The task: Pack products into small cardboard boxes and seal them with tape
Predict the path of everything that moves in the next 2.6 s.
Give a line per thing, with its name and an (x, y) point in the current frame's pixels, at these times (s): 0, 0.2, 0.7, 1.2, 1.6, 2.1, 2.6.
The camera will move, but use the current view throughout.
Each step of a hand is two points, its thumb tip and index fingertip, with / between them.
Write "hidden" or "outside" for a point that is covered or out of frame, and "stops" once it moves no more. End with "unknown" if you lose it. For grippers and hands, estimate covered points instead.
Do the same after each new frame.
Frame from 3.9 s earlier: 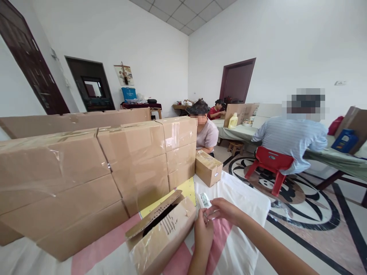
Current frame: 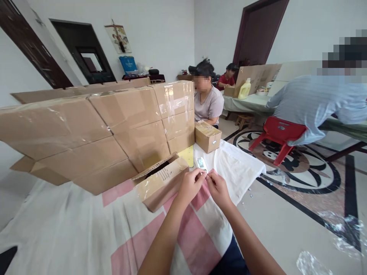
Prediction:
cardboard box with striped print: (162, 182) (162, 182) (164, 184) (166, 178) (169, 179) stops
strip of clear tape: (205, 174) (197, 169) (154, 166) (169, 167) (170, 167) (169, 166) hidden
left hand: (205, 174)/(207, 176) (192, 167)/(194, 169) (155, 165)/(157, 168) (168, 165)/(171, 168) (168, 166)/(171, 166) (168, 165)/(167, 163) (167, 165)/(164, 161)
right hand: (206, 176)/(204, 181) (200, 173)/(196, 170) (172, 167)/(167, 163) (177, 164)/(171, 161) (179, 167)/(171, 161) stops

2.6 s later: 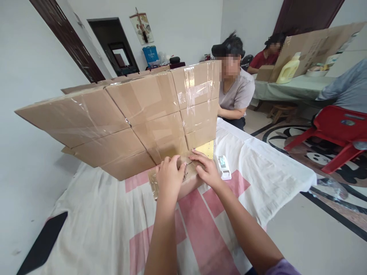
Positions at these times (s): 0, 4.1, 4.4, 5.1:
cardboard box with striped print: (186, 176) (93, 142) stops
left hand: (184, 163)/(181, 157) (50, 166)/(28, 174) (104, 152)/(76, 159) (107, 157)/(78, 160)
right hand: (198, 167)/(189, 159) (103, 165)/(104, 157) (103, 165)/(105, 157) (102, 160)/(110, 153)

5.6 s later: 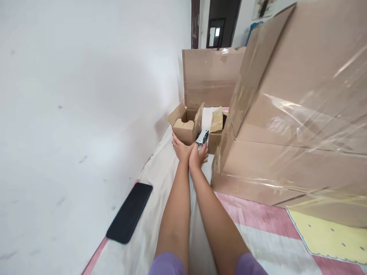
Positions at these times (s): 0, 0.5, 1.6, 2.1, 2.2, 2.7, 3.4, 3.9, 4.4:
green and white product pouch: (202, 139) (200, 141) hidden hidden hidden hidden outside hidden hidden

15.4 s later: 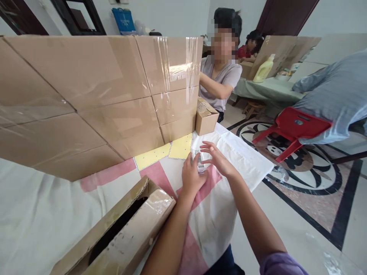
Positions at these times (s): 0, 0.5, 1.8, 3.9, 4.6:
right hand: (209, 148)/(201, 144) (205, 141)/(201, 145) (206, 162)/(203, 157) unknown

